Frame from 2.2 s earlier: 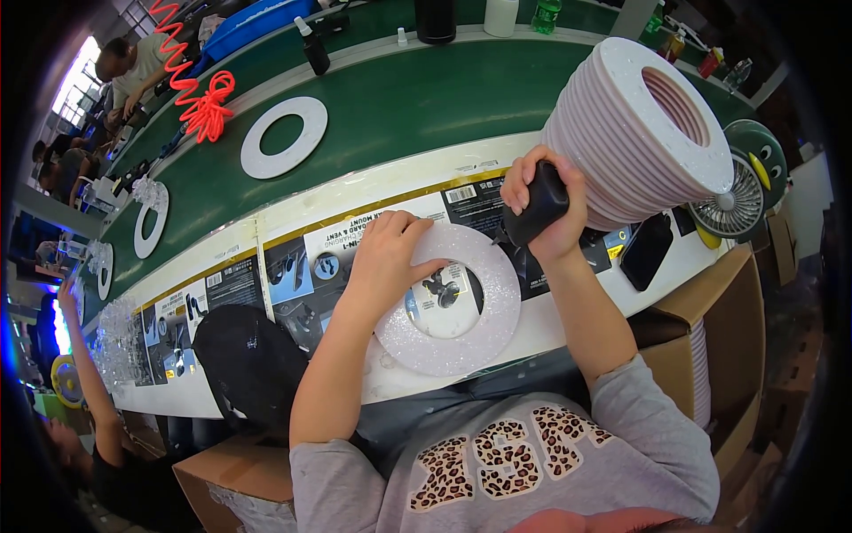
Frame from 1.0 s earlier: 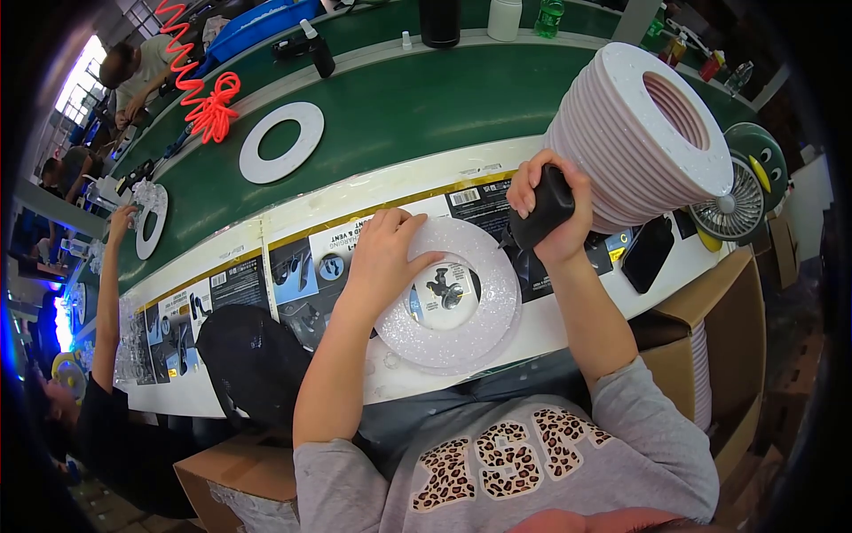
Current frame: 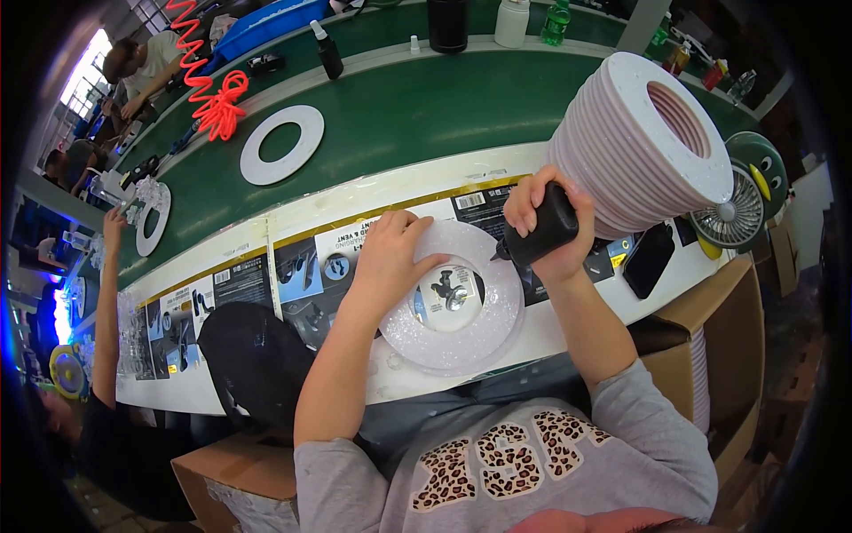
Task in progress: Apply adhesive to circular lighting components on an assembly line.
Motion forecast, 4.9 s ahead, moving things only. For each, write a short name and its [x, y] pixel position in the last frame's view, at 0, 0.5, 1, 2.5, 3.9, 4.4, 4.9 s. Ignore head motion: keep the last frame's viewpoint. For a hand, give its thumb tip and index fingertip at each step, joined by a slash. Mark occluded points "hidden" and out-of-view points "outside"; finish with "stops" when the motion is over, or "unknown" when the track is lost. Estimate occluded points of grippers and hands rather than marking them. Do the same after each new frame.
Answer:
black glue bottle: [542, 228] [532, 232] [530, 231] [526, 237] [524, 241] [542, 227] [544, 224]
white glittery ring: [449, 293] [448, 294] [448, 293] [438, 279] [433, 269] [431, 268] [428, 264]
left hand: [443, 259]/[428, 222] [443, 259]/[428, 223] [444, 260]/[427, 223] [428, 245]/[406, 213] [416, 236]/[394, 207] [412, 235]/[390, 205] [408, 232]/[386, 202]
right hand: [573, 181]/[543, 203] [560, 185]/[530, 209] [559, 185]/[529, 207] [551, 188]/[522, 217] [548, 194]/[520, 221] [573, 180]/[544, 203] [574, 178]/[544, 201]

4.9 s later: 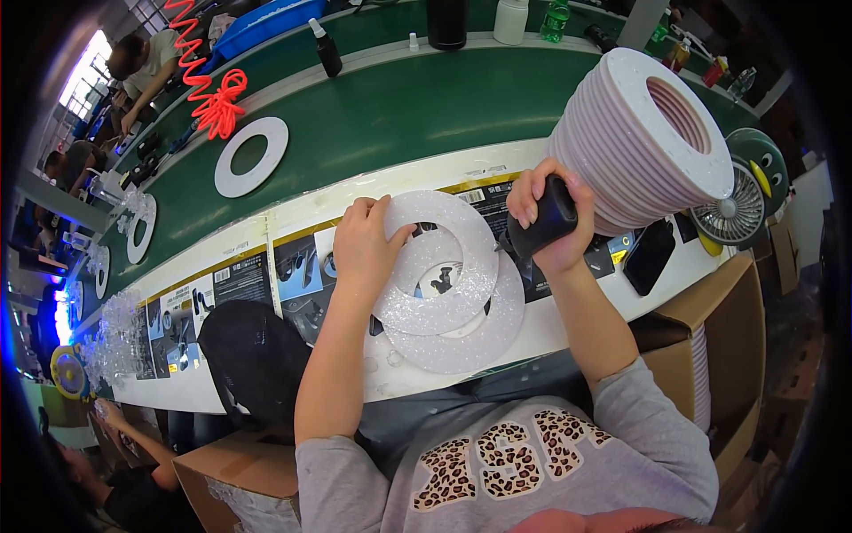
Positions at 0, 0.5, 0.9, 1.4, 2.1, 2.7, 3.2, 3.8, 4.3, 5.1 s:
black glue bottle: [543, 220] [540, 218] [545, 217] [539, 228] [532, 229] [544, 236] [515, 261] [511, 262] [511, 268] [512, 279]
right hand: [573, 174]/[543, 197] [569, 174]/[539, 195] [575, 173]/[546, 192] [563, 178]/[533, 204] [554, 178]/[525, 207] [577, 186]/[549, 214] [541, 213]/[512, 248] [530, 216]/[505, 249] unknown

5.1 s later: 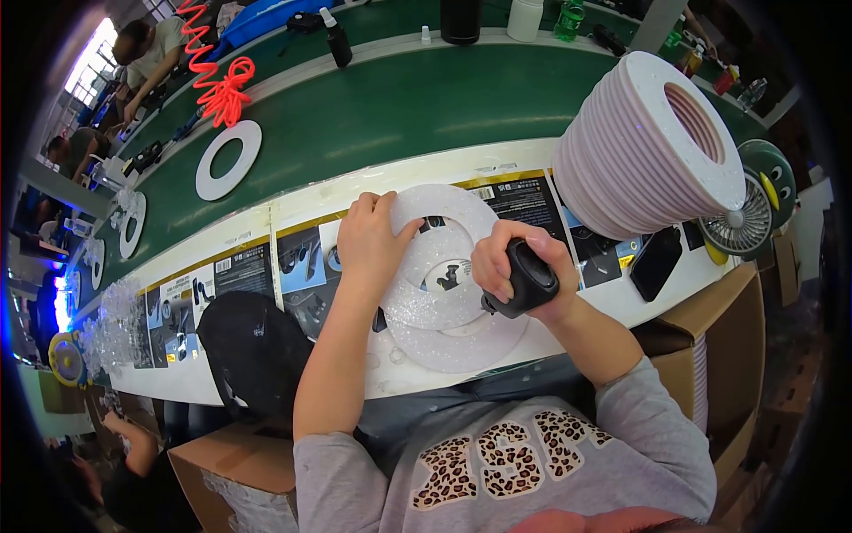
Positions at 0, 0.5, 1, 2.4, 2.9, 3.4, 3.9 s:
black glue bottle: [523, 280] [519, 280] [519, 272] [531, 190] [507, 212] [524, 214] [533, 223]
white glittery ring: [435, 256] [435, 257] [435, 257] [448, 246] [448, 261] [462, 266] [446, 249]
white glittery ring: [457, 301] [457, 301] [457, 301] [457, 301] [457, 301] [457, 301] [437, 272]
left hand: [417, 226]/[391, 197] [416, 225]/[391, 197] [416, 225]/[391, 197] [426, 226]/[391, 208] [430, 255]/[389, 210] [438, 265]/[421, 204] [418, 226]/[395, 192]
right hand: [536, 232]/[509, 274] [529, 233]/[503, 277] [528, 220]/[503, 264] [548, 146]/[533, 148] [528, 162]/[517, 176] [545, 157]/[536, 178] [558, 162]/[536, 195]

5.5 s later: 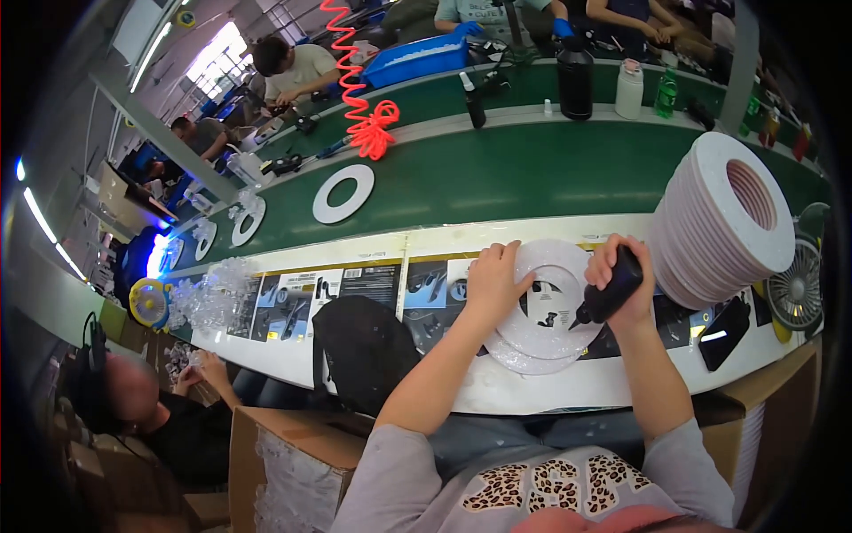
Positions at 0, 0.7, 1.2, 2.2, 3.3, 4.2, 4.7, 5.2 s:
black glue bottle: [611, 286] [617, 274] [619, 271] [605, 293] [600, 291] [608, 261] stops
white glittery ring: [547, 298] [538, 289] [539, 286] [533, 287] [530, 287] [529, 297] [509, 258] [484, 173]
left hand: [529, 275]/[516, 246] [520, 263]/[509, 237] [526, 264]/[511, 237] [515, 260]/[504, 234] [512, 261]/[500, 234] [502, 267]/[482, 246] [456, 224]/[461, 233] [428, 171]/[439, 181]
right hand: [628, 232]/[613, 262] [635, 222]/[629, 243] [633, 223]/[630, 243] [625, 242]/[608, 278] [615, 239]/[600, 274] [625, 222]/[620, 232] stops

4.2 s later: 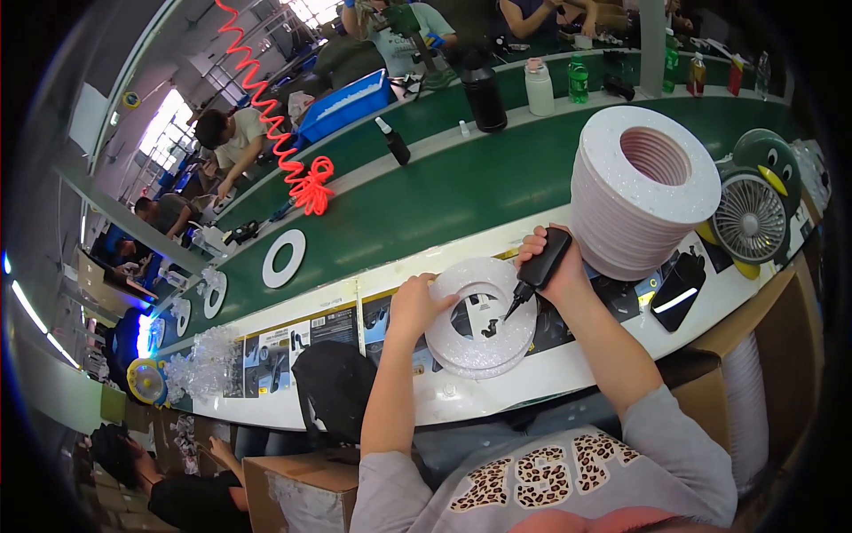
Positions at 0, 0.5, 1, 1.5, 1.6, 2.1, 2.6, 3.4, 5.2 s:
black glue bottle: [542, 264] [540, 263] [539, 260] [541, 263] [542, 264] [542, 268] [538, 280] [534, 280] [545, 267]
white glittery ring: [479, 313] [469, 279] [424, 207] [416, 218] stops
left hand: [450, 292]/[430, 277] [403, 263]/[410, 270] [375, 218]/[386, 225] [417, 249]/[411, 243] [427, 259]/[423, 255] [472, 306]/[460, 282] stops
right hand: [551, 224]/[546, 234] [549, 224]/[546, 235] [547, 225]/[545, 234] [547, 225]/[544, 236] [551, 226]/[548, 237] [551, 222]/[544, 241] [543, 235]/[532, 266] [537, 234]/[528, 266] [554, 225]/[541, 251]

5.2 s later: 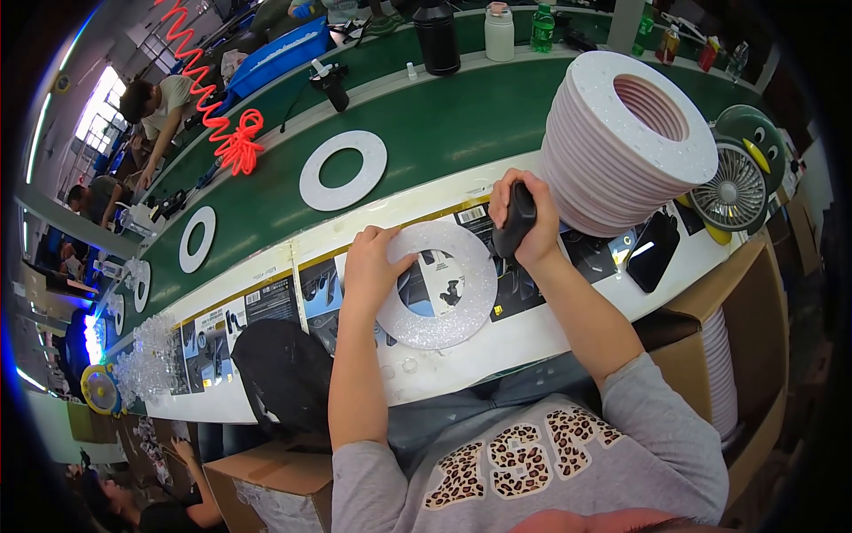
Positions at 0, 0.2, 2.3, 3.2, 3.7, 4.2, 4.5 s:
black glue bottle: [515, 220] [515, 219] [517, 217] [505, 235] [504, 235] [503, 233] [512, 228]
white glittery ring: hidden [434, 284] hidden hidden [450, 304] stops
right hand: [527, 172]/[510, 201] [525, 171]/[509, 200] [530, 169]/[512, 198] [514, 184]/[499, 218] [510, 183]/[497, 218] [511, 183]/[497, 217] [524, 178]/[508, 209]

